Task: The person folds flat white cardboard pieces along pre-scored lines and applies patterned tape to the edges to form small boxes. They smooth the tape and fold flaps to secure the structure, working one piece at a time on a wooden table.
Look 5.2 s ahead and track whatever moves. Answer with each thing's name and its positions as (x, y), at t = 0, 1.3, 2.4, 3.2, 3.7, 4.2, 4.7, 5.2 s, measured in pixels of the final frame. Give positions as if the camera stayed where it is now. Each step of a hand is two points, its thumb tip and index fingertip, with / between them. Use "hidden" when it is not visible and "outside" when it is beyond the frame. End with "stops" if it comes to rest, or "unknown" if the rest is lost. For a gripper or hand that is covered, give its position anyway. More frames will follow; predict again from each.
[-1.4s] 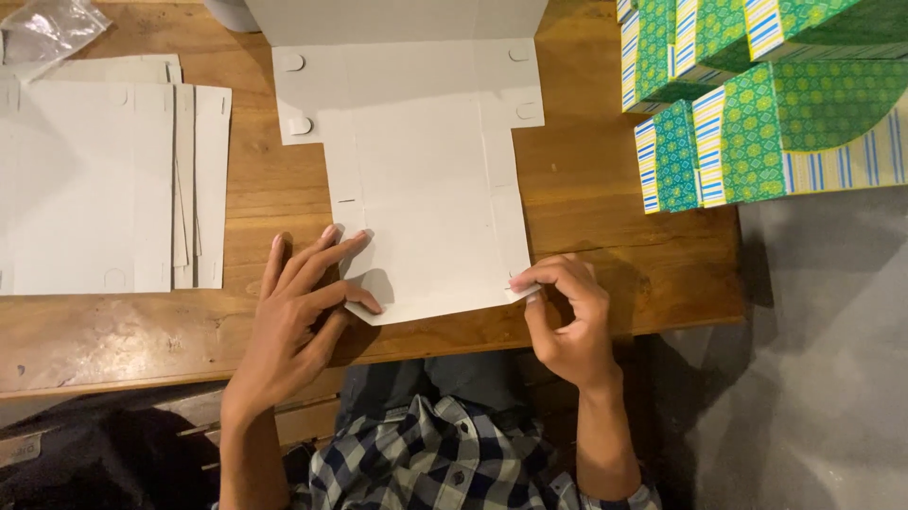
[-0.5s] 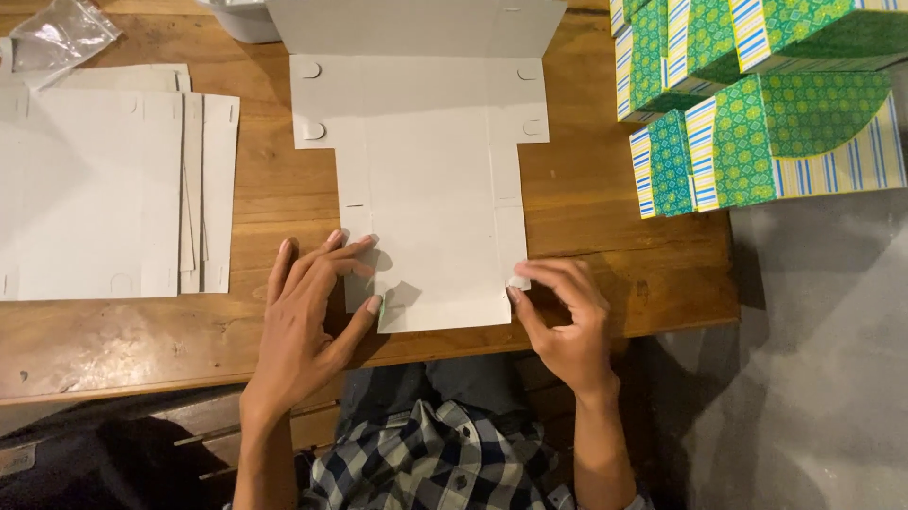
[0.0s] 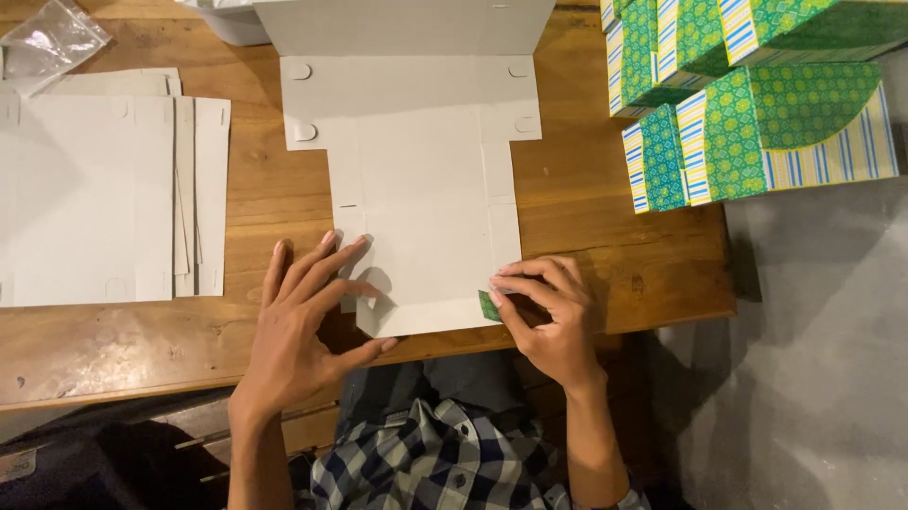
left hand: (397, 344)/(379, 298) (420, 342)/(396, 237) (477, 300)/(483, 241) (476, 296)/(478, 238) (476, 294)/(478, 233) (472, 300)/(480, 240) (480, 299)/(482, 238) (478, 296)/(484, 236)
right hand: (496, 289)/(493, 284) (504, 291)/(528, 245) (485, 309)/(477, 268) (480, 315)/(482, 259) (481, 262)/(479, 212) (479, 283)/(482, 233) (490, 336)/(493, 281) (484, 284)/(483, 230)

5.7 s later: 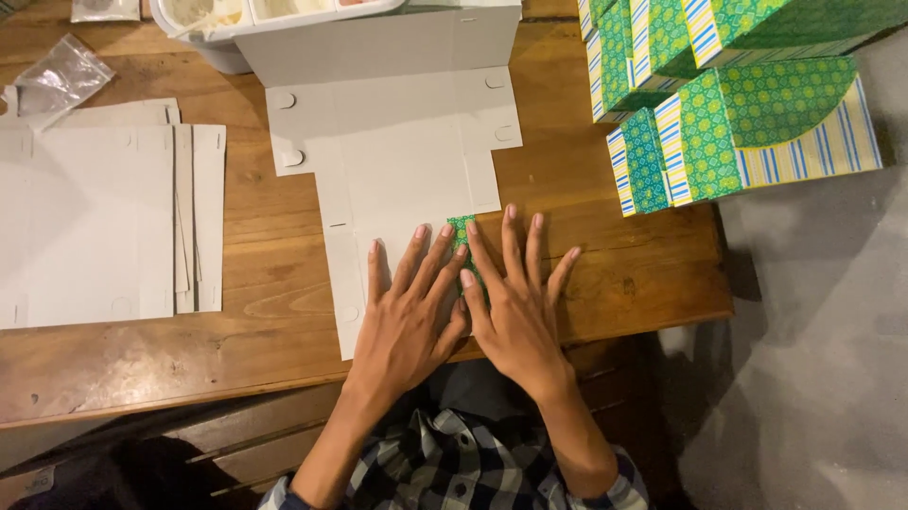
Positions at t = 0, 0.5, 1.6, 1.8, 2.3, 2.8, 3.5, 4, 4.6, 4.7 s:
left hand: (460, 306)/(468, 246) (459, 305)/(457, 253) (413, 360)/(389, 287) (405, 355)/(393, 289) (382, 323)/(380, 304) (386, 300)/(342, 261) (370, 239)/(346, 209) (371, 283)/(352, 221) (386, 323)/(364, 225) (386, 323)/(365, 224)
right hand: (465, 275)/(467, 228) (474, 341)/(479, 285) (433, 306)/(446, 251) (407, 300)/(443, 241) (401, 303)/(436, 241) (402, 304)/(433, 240) (402, 302)/(432, 238) (404, 297)/(431, 238) (406, 299)/(434, 239) (399, 303)/(434, 239)

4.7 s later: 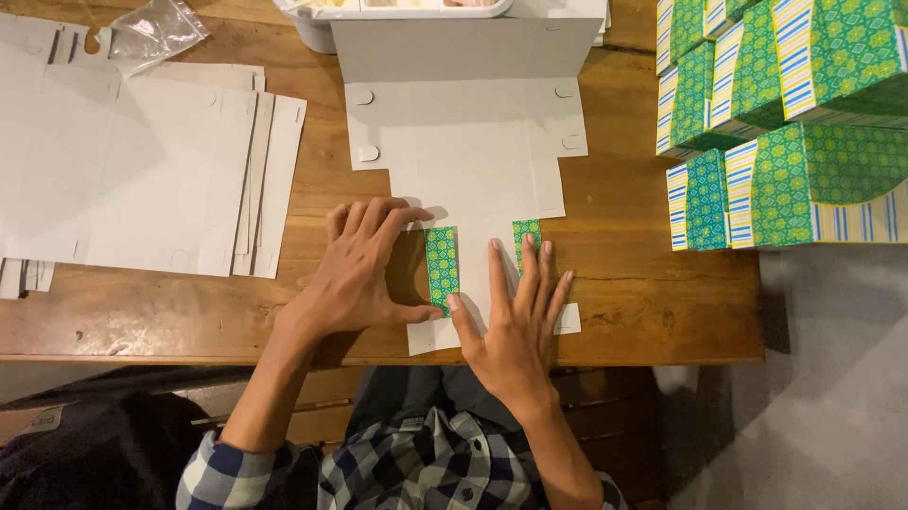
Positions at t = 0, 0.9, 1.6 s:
left hand: (432, 317)/(429, 219) (427, 270)/(428, 216) (413, 284)/(413, 255)
right hand: (450, 300)/(493, 244) (448, 301)/(493, 245) (597, 309)/(553, 270)

